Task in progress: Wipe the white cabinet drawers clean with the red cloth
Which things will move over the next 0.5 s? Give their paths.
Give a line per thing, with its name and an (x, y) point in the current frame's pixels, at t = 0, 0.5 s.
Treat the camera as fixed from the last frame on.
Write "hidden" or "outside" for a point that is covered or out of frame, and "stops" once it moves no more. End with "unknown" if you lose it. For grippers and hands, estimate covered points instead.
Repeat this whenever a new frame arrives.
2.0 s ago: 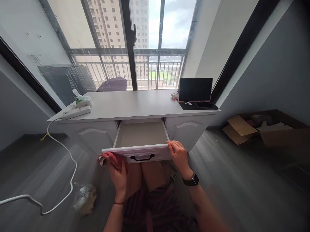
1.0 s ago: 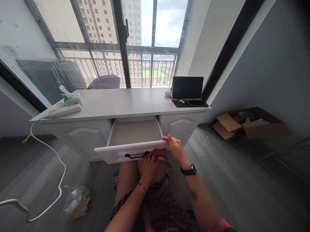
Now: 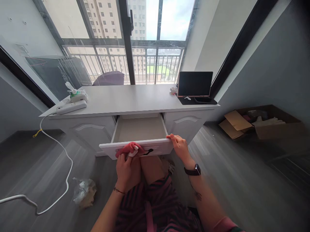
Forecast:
red cloth: (131, 150) (136, 146)

